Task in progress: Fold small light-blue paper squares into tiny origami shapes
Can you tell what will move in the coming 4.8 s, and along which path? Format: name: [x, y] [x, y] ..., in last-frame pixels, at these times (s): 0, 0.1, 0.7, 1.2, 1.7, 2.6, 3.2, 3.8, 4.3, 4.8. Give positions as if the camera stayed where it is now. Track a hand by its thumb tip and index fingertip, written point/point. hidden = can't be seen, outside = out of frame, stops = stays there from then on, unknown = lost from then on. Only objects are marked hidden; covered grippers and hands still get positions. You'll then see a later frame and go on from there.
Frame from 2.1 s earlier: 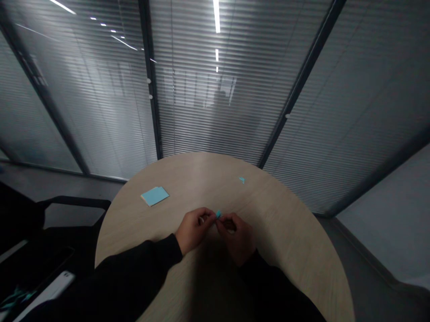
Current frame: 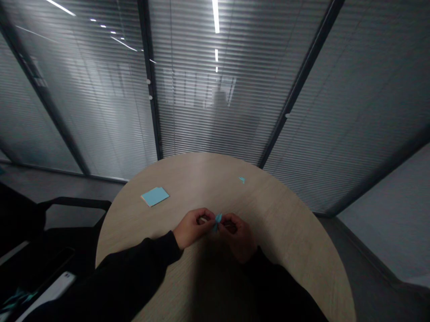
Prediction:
right hand: [218, 225]/[219, 225] [218, 226]/[220, 226] [221, 223]/[221, 225] [220, 222]/[223, 219] [225, 221]/[222, 212] [222, 224]/[220, 226] [221, 225]/[218, 226] stops

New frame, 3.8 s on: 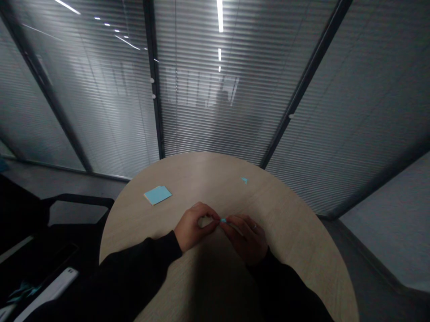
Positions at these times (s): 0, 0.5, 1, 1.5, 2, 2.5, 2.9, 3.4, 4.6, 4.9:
right hand: [226, 227]/[218, 226] [226, 229]/[218, 228] [225, 228]/[219, 226] [226, 227]/[220, 227] [228, 222]/[225, 229] [227, 222]/[230, 230] [226, 222]/[230, 221] [221, 223]/[225, 213] [222, 224]/[224, 224] [220, 225]/[221, 225]

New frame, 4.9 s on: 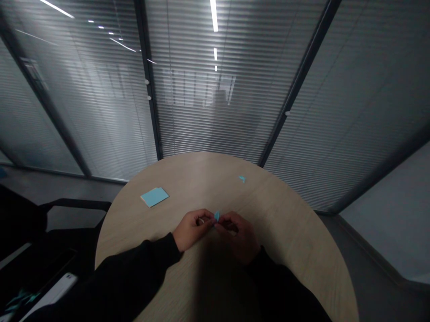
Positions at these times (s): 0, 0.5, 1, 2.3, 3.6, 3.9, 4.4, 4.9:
small folded light-blue paper: [217, 217] [218, 220] [219, 220] [216, 227] [216, 227] [215, 227] [220, 219] [219, 219]
right hand: [218, 225]/[219, 225] [220, 222]/[220, 222] [220, 222]/[221, 223] [216, 223]/[219, 227] [217, 223]/[219, 227] [216, 223]/[218, 227] [221, 216]/[222, 222] [219, 220]/[220, 226]

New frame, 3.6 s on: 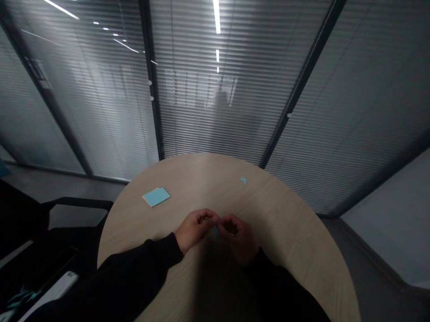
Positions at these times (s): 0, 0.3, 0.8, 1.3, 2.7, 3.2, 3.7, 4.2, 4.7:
small folded light-blue paper: [217, 228] [216, 228] [220, 220] [220, 220] [218, 216] stops

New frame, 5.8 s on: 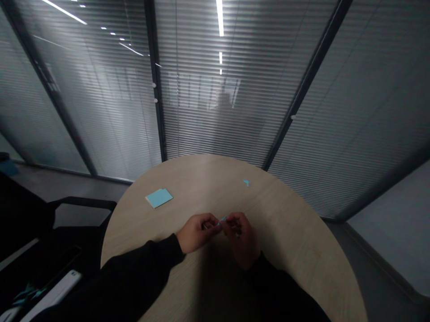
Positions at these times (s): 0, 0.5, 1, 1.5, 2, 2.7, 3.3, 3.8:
left hand: [223, 228]/[220, 230] [223, 226]/[218, 229] [218, 219]/[216, 226] [221, 225]/[219, 215] [219, 224]/[219, 223] [219, 222]/[219, 220] [218, 222]/[218, 219] [223, 229]/[224, 225]
right hand: [224, 221]/[228, 221] [223, 221]/[221, 227] [218, 224]/[218, 223] [221, 222]/[220, 226] [222, 221]/[222, 229] [223, 221]/[220, 230] [221, 223]/[219, 227] [219, 227]/[222, 228]

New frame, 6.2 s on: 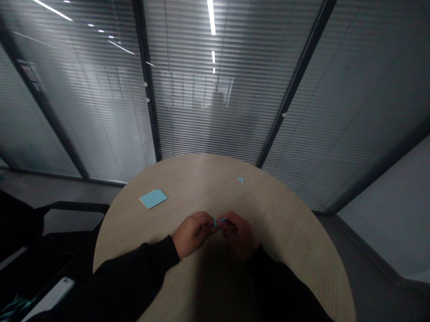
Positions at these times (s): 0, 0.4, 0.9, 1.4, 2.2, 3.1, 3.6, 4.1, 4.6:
left hand: [216, 228]/[215, 233] [214, 226]/[216, 230] [216, 230]/[219, 232] [216, 228]/[216, 229] [216, 229]/[213, 224] [215, 220]/[214, 220] [218, 221]/[217, 224] [216, 218]/[215, 219] [212, 213]/[210, 221]
right hand: [219, 221]/[218, 226] [220, 221]/[221, 224] [219, 223]/[221, 227] [219, 224]/[222, 233] [219, 228]/[221, 233] [217, 218]/[218, 212] [217, 218]/[221, 224] [218, 217]/[221, 220] [216, 220]/[215, 221]

